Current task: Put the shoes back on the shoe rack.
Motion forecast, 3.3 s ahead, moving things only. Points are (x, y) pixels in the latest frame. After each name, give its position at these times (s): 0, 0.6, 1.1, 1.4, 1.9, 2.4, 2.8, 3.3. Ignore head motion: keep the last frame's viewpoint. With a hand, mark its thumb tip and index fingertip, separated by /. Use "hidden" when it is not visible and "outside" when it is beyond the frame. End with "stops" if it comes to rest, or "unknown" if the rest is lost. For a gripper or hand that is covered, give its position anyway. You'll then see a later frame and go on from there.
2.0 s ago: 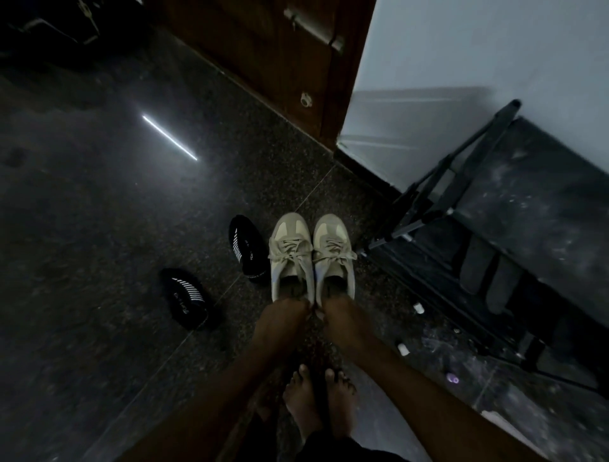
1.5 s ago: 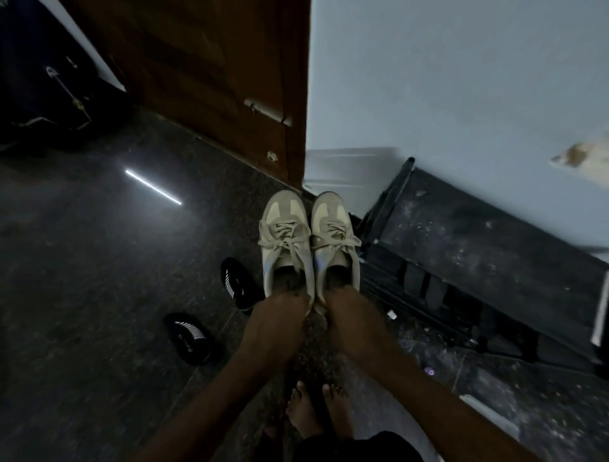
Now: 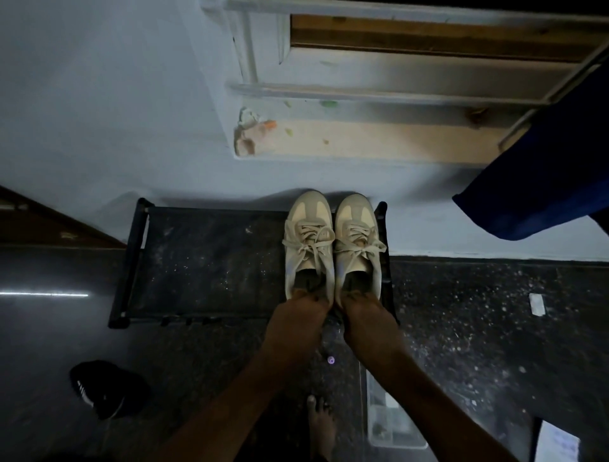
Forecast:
black shoe with white stripes: (100, 386) (100, 386) (100, 386) (100, 386) (100, 386) (100, 386) (99, 387) (113, 377)
left hand: (316, 336)/(316, 325) (320, 314)/(319, 299) (255, 332)/(246, 306) (152, 374)/(145, 347) outside outside outside outside
right hand: (353, 323)/(342, 308) (346, 331)/(344, 306) (266, 332)/(273, 296) (167, 364)/(174, 331) (14, 461)/(26, 424) outside/(60, 446) (99, 435)/(93, 422) (116, 422)/(115, 417)

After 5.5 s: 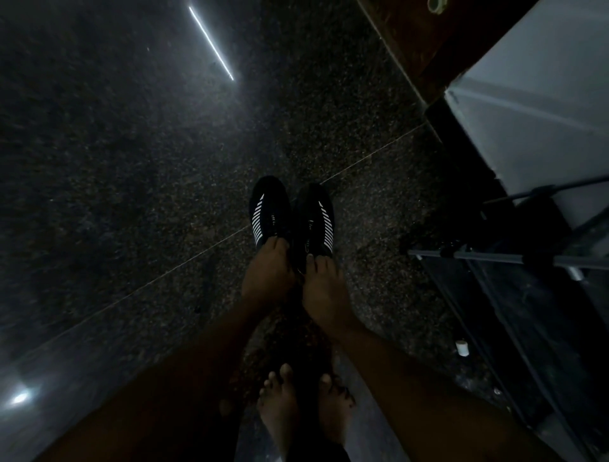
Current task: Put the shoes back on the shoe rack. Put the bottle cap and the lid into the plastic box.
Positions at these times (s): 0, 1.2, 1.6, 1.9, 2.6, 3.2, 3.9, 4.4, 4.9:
black shoe with white stripes: (270, 214) (274, 222) (282, 192) (295, 149) outside outside outside outside outside
black shoe with white stripes: (316, 222) (320, 224) (342, 200) (372, 172) outside outside outside outside outside
left hand: (296, 260)/(287, 253) (288, 282)/(285, 277) (302, 274)/(296, 269) (309, 267)/(312, 256) unknown
right hand: (306, 289)/(313, 262) (314, 283)/(315, 288) (339, 283)/(339, 283) (372, 292)/(375, 285) unknown

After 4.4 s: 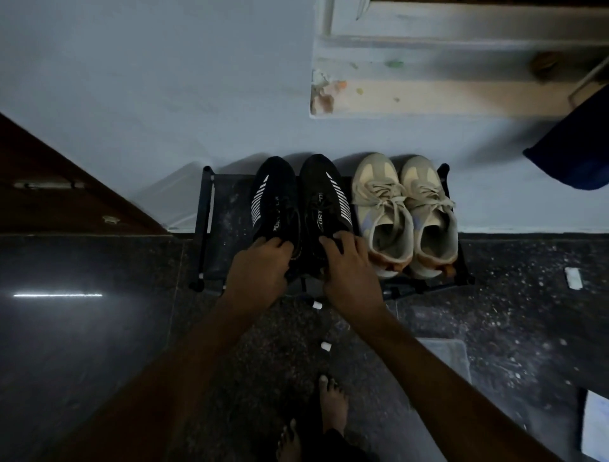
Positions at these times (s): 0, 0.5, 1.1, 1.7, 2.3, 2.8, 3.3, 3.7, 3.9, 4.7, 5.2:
black shoe with white stripes: (275, 205) (269, 217) (269, 217) hidden hidden hidden hidden hidden hidden hidden hidden
white bottle cap: (325, 346) (325, 346) (325, 346) (325, 346) (341, 346) (392, 350) (423, 350) stops
small purple lid: hidden hidden hidden (371, 340) (377, 340) (415, 352) (430, 354) stops
left hand: (281, 268)/(284, 255) (301, 317)/(307, 299) (317, 355)/(322, 338) (322, 354)/(327, 337) (337, 349)/(340, 341) (391, 352)/(392, 349) (416, 354)/(422, 349) (421, 354)/(429, 347) (423, 356)/(432, 348) (376, 344)/(377, 334) (332, 327)/(328, 312)
right hand: (328, 279)/(325, 242) (345, 328)/(345, 299) (350, 347)/(350, 334) (370, 346)/(371, 341) (378, 338)/(376, 341) (418, 350)/(413, 351) (431, 357)/(431, 357) (433, 355)/(431, 356) (430, 354)/(430, 357) (400, 348)/(400, 340) (353, 321)/(356, 307)

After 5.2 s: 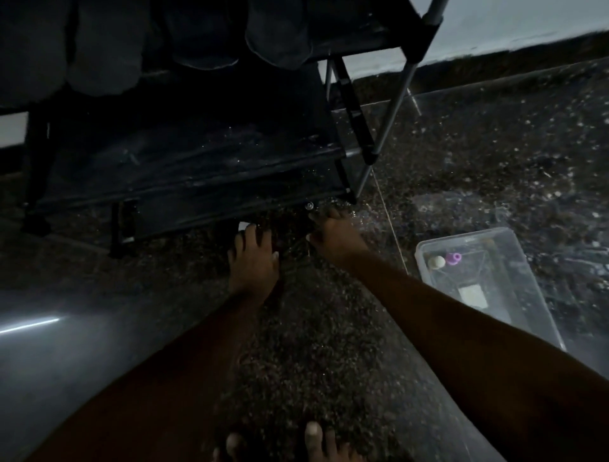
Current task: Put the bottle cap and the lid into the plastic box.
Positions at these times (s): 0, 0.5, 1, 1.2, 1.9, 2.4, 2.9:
white bottle cap: (244, 226) (244, 226) (267, 235) (276, 239) (399, 240) (452, 277) (448, 283)
small shiny ring-shaped cap: (309, 206) hidden hidden hidden (456, 248) (474, 268) (469, 270)
left hand: (274, 254)/(265, 232) (255, 247)/(253, 229) (254, 250)/(258, 226) (275, 245)/(275, 231) (402, 249)/(401, 238) (449, 281)/(453, 275) (446, 291)/(451, 277)
right hand: (310, 236)/(313, 214) (305, 229)/(305, 212) (322, 235)/(314, 227) (331, 236)/(324, 232) (441, 246)/(443, 239) (471, 280)/(476, 263) (465, 280)/(471, 268)

